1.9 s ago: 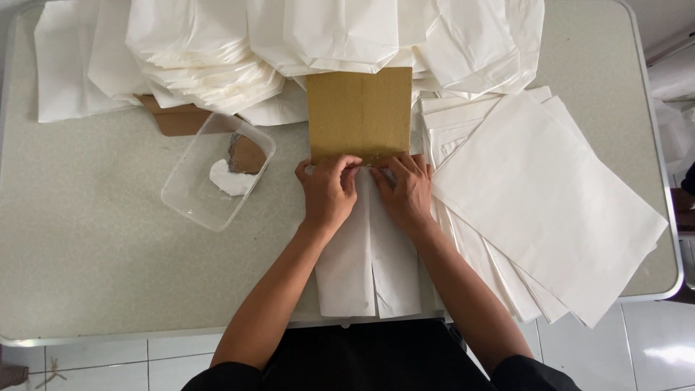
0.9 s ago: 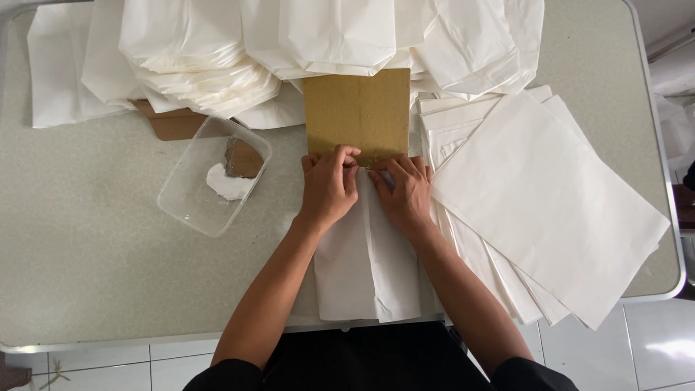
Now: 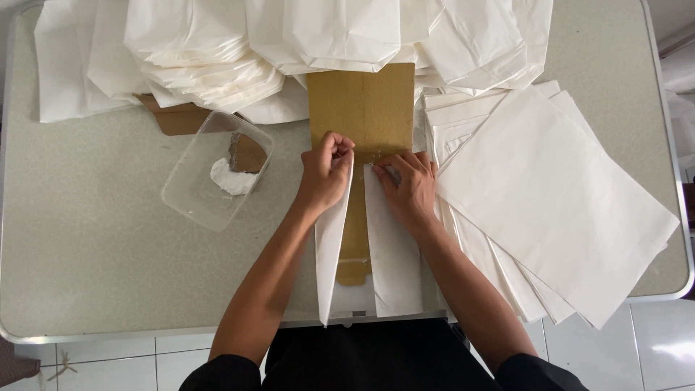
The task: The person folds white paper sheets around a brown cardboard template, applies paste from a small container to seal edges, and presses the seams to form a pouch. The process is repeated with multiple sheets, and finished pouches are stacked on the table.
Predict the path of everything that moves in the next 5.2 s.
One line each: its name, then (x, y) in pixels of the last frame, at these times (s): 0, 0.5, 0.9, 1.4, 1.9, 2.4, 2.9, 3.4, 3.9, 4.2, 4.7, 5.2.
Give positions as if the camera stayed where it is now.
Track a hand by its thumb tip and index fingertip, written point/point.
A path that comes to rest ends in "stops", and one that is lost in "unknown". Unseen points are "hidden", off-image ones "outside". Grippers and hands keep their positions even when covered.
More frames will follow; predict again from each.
white paper sheet: (386, 245) (379, 245) (377, 244) (369, 243) (366, 241) (367, 236) (362, 231) (362, 230) (367, 239) (369, 237) (373, 233) (366, 234)
left hand: (348, 155)/(352, 149) (362, 167)/(358, 159) (365, 165)/(358, 159) (367, 167)/(362, 161) (370, 220)/(361, 177) (375, 335)/(366, 277) (351, 273)/(342, 279) (371, 292)/(361, 293) (366, 229)/(365, 213) (380, 260)/(376, 183) (386, 298)/(384, 202) (378, 222)/(362, 170)
right hand: (374, 165)/(380, 168) (372, 165)/(381, 168) (371, 164)/(382, 166) (372, 165)/(381, 167) (369, 165)/(378, 166) (372, 167)/(378, 166) (373, 202)/(376, 195) (372, 244)/(376, 209) (380, 202)/(374, 188) (378, 184)/(372, 173) (378, 178)/(372, 171) (377, 172)/(374, 166)

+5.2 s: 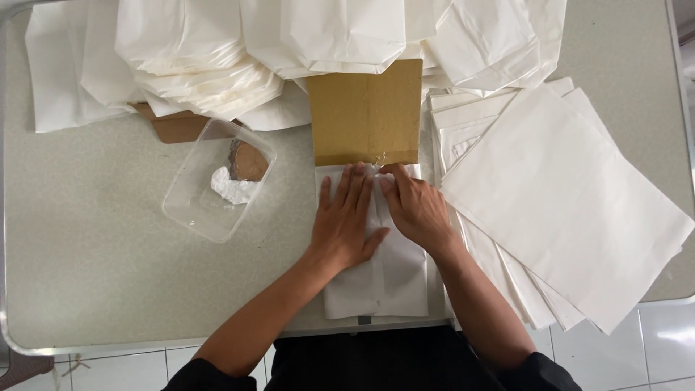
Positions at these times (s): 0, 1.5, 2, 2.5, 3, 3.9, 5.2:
white paper sheet: (375, 245) (377, 254) (401, 232) (455, 177) (385, 167) (358, 195) (361, 193)
brown cardboard template: (366, 117) (377, 125) (351, 102) (298, 183) (349, 309) (359, 314) (358, 313)
left hand: (387, 231)/(370, 178) (333, 167)/(290, 136) (316, 156)/(282, 137) (279, 171)/(298, 169) (332, 154)/(336, 153) (341, 158)/(332, 162) (338, 152)/(332, 157)
right hand: (386, 182)/(382, 174) (412, 167)/(433, 143) (445, 111)/(448, 101) (314, 93)/(329, 111) (288, 281)/(308, 260) (351, 147)/(350, 134) (376, 119)/(374, 112)

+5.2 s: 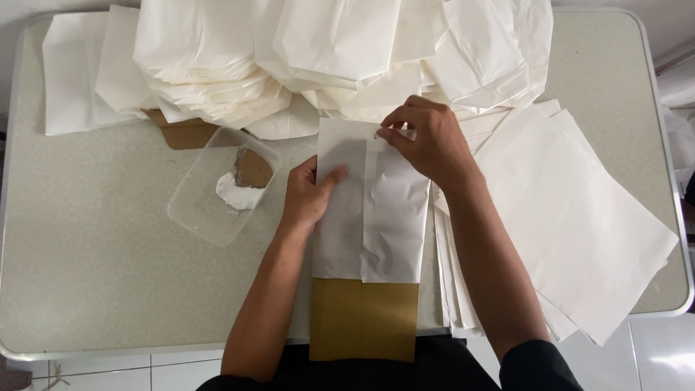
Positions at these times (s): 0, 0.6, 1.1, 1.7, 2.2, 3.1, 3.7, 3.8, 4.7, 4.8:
white paper sheet: (369, 202) (380, 195) (377, 185) (381, 194) (377, 198) (392, 195) (394, 196) (396, 197) (390, 205) (388, 210)
small cardboard paste spreader: (253, 168) (253, 168) (253, 168) (253, 168) (253, 168) (245, 157) (244, 162) (240, 164) (412, 152) (446, 145)
clear plastic paste container: (225, 186) (225, 186) (225, 186) (225, 186) (225, 186) (225, 186) (225, 186) (231, 182) (244, 176) (244, 176)
left hand: (350, 163)/(343, 167) (358, 219)/(347, 183) (333, 289)/(321, 205) (333, 291)/(326, 219) (348, 201)/(335, 193) (387, 199)/(383, 181) (390, 200)/(386, 182) (392, 199)/(386, 181) (389, 203)/(375, 166) (395, 200)/(371, 159)
right hand: (385, 134)/(384, 128) (391, 133)/(394, 125) (386, 119)/(397, 116) (391, 133)/(392, 115) (386, 149)/(385, 138) (279, 173)/(278, 174) (277, 165)/(277, 170) (276, 163)/(275, 169) (429, 163)/(447, 161) (458, 155)/(465, 153)

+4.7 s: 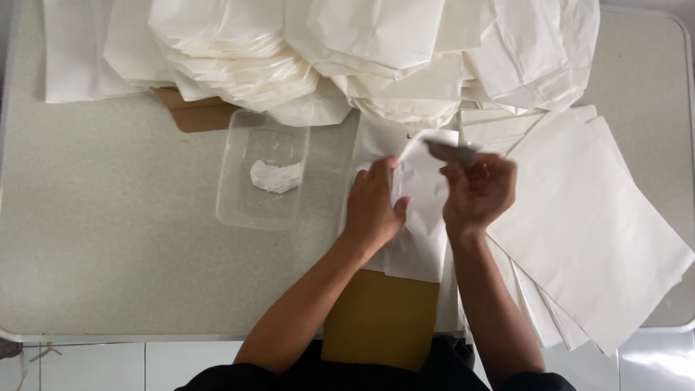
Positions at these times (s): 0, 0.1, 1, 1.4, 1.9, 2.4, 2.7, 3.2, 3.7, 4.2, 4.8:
white paper sheet: (407, 201) (405, 206) (394, 208) (391, 208) (391, 210) (390, 211) (392, 209) (390, 209) (389, 210) (393, 208) (396, 206)
small cardboard paste spreader: (451, 152) (485, 145) (412, 139) (406, 145) (403, 134) (393, 160) (393, 149) (403, 123) (409, 114) (452, 130) (440, 143)
left hand: (406, 199)/(394, 159) (413, 196)/(391, 151) (413, 214)/(401, 174) (413, 212)/(397, 180) (413, 212)/(396, 185) (411, 213)/(397, 184) (412, 210)/(397, 181) (412, 211)/(394, 184) (410, 211)/(391, 190) (397, 202)/(392, 188) (391, 175)/(390, 145)
right hand: (454, 161)/(475, 161) (485, 155)/(493, 153) (418, 142)/(422, 137) (406, 151)/(406, 141) (401, 138)/(410, 132) (393, 166)/(397, 157) (390, 156)/(398, 147) (402, 134)/(408, 124) (401, 125)/(412, 120) (449, 134)/(463, 131) (437, 142)/(446, 140)

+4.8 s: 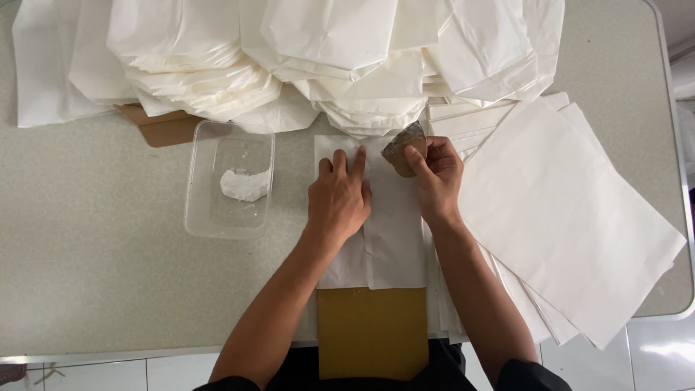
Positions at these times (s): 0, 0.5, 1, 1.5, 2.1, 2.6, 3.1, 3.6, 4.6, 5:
small cardboard paste spreader: (405, 149) (397, 161) (398, 161) (399, 159) (401, 157) (373, 199) (372, 203) (373, 195) (254, 199) (243, 214)
left hand: (363, 183)/(360, 153) (362, 174)/(363, 141) (374, 233)/(367, 167) (368, 244)/(370, 174) (368, 226)/(364, 173) (353, 223)/(344, 201) (336, 218)/(338, 201) (333, 218)/(337, 200) (367, 208)/(357, 200) (347, 197)/(345, 203)
right hand: (405, 148)/(414, 145) (394, 160)/(404, 156) (403, 157)/(409, 154) (405, 154)/(411, 151) (406, 153)/(413, 150) (366, 206)/(380, 195) (364, 203)/(368, 199) (365, 192)/(365, 190) (268, 204)/(262, 204) (318, 179)/(312, 167)

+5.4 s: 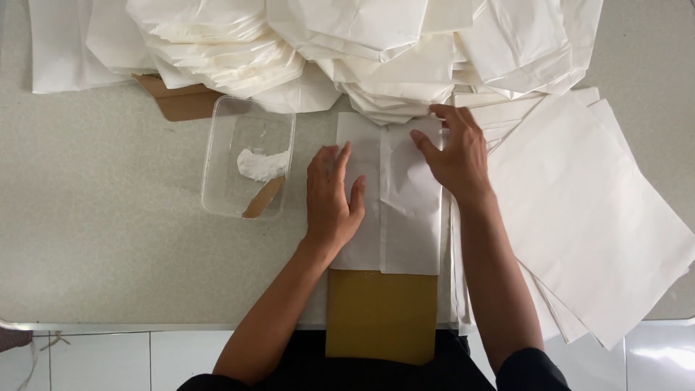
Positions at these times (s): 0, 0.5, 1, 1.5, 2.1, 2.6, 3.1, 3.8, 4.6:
white paper sheet: (387, 195) (389, 207) (391, 203) (392, 204) (393, 206) (390, 204) (386, 220) stops
left hand: (361, 175)/(350, 145) (367, 162)/(340, 129) (358, 166)/(337, 135) (366, 169)/(343, 134) (367, 175)/(346, 137) (364, 173)/(344, 139) (353, 182)/(362, 181) (367, 191)/(375, 161) (369, 200)/(368, 154)
right hand: (415, 136)/(432, 111) (415, 147)/(425, 129) (418, 134)/(414, 127) (401, 138)/(397, 114) (402, 143)/(399, 133) (389, 158)/(385, 147) (381, 197)/(384, 189) (398, 197)/(402, 167) (396, 213)/(407, 162)

